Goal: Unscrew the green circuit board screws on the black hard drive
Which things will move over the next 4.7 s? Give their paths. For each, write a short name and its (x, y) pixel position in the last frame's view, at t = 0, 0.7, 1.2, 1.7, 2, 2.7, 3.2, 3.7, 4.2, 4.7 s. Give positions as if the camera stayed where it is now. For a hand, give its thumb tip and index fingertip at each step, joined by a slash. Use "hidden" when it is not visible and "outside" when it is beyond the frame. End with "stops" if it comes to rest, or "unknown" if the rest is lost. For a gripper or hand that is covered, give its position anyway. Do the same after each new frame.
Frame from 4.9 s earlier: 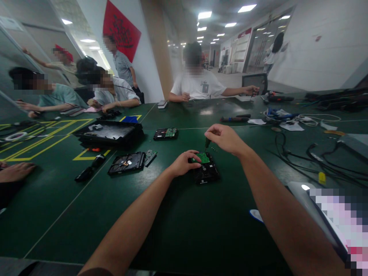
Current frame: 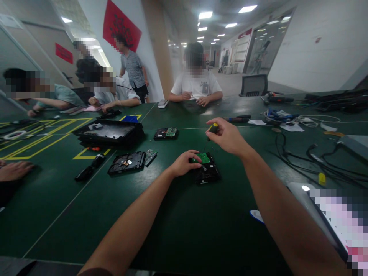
black hard drive with green circuit board: (206, 168) (206, 169) (205, 169) (205, 166) (208, 166) (198, 163) (204, 165) (204, 164) (202, 162) (202, 162)
yellow and black screwdriver: (211, 134) (220, 148) (220, 149) (217, 147) (215, 147) (222, 147) (222, 148) (220, 148) (216, 148) (213, 152)
left hand: (201, 165)/(202, 162) (202, 165)/(202, 162) (203, 164)/(201, 162) (218, 168)/(198, 153) (222, 174)/(203, 154) (201, 181)/(195, 154) (204, 179)/(202, 155) (208, 173)/(201, 161) (206, 170)/(200, 158) (206, 171)/(200, 158)
right hand: (208, 133)/(207, 125) (218, 150)/(220, 147) (217, 152)/(219, 152) (215, 150)/(217, 148) (213, 149)/(215, 147) (219, 151)/(219, 150) (218, 152)/(219, 151) (217, 151)/(217, 151) (212, 152)/(212, 152) (210, 158)/(210, 156)

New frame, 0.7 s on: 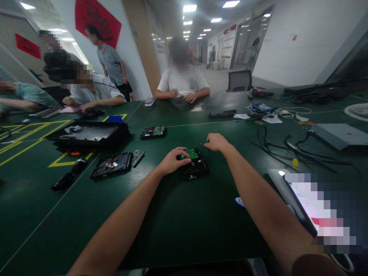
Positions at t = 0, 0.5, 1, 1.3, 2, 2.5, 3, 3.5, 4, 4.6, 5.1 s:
black hard drive with green circuit board: (194, 163) (193, 164) (193, 161) (195, 160) (186, 159) (191, 160) (192, 159) stops
yellow and black screwdriver: (207, 143) (207, 144) (205, 142) (203, 142) (209, 141) (209, 142) (208, 142) (203, 143) (200, 147) stops
left hand: (190, 160)/(189, 158) (190, 159)/(189, 157) (205, 162)/(186, 149) (208, 167)/(190, 149) (189, 176)/(182, 150) (192, 173)/(190, 150) (195, 168)/(189, 156) stops
right hand: (205, 145)/(208, 142) (205, 147)/(207, 147) (203, 145)/(204, 143) (201, 144)/(203, 142) (206, 145)/(207, 145) (206, 147)/(207, 146) (204, 146)/(205, 145) (200, 147)/(200, 147) (198, 152)/(198, 151) stops

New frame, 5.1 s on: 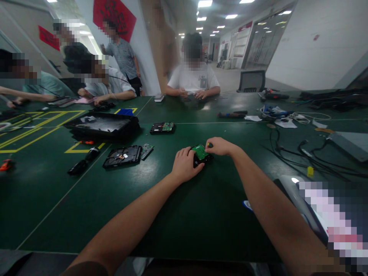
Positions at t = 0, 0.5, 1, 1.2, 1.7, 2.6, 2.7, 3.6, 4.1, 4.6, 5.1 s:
yellow and black screwdriver: (210, 146) (210, 145) (210, 145) (210, 145) (210, 146) (210, 145) (210, 145) (216, 139) (215, 132) (210, 137) (209, 137)
right hand: (207, 150)/(207, 149) (207, 149)/(207, 148) (206, 149)/(207, 149) (206, 149)/(206, 149) (205, 149)/(206, 149) (208, 149)/(207, 150) (209, 150)/(206, 150) (211, 143)/(208, 143) (209, 128)/(212, 129) (205, 135)/(207, 135) (204, 136)/(206, 136)

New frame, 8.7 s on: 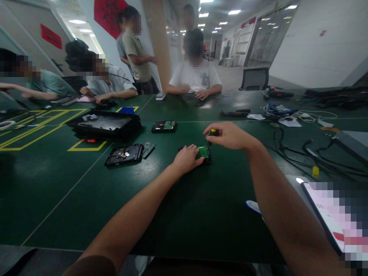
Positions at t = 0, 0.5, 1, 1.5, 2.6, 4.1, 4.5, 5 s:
right hand: (208, 138)/(204, 136) (207, 138)/(206, 134) (206, 130)/(208, 135) (202, 132)/(209, 136) (204, 129)/(205, 136) (208, 124)/(207, 132) (207, 128)/(210, 133) (206, 128)/(207, 133)

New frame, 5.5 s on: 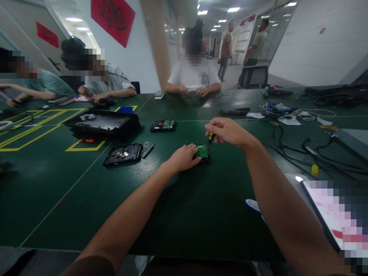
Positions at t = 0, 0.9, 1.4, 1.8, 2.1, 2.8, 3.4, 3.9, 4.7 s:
black hard drive with green circuit board: (200, 153) (198, 154) (196, 162) (199, 164) stops
yellow and black screwdriver: (210, 138) (216, 133) (215, 134) (214, 132) (210, 133) (207, 134) (206, 135) (205, 137) (204, 138)
left hand: (202, 158)/(199, 152) (197, 164)/(195, 145) (199, 163)/(190, 146) (199, 159)/(193, 142) (196, 159)/(197, 145) (195, 158)/(198, 151) stops
right hand: (204, 127)/(207, 132) (208, 126)/(210, 126) (208, 127)/(210, 128) (207, 126)/(209, 127) (203, 129)/(206, 128) (202, 131)/(204, 130) (201, 132)/(203, 130) (202, 136)/(198, 132) (202, 130)/(198, 131)

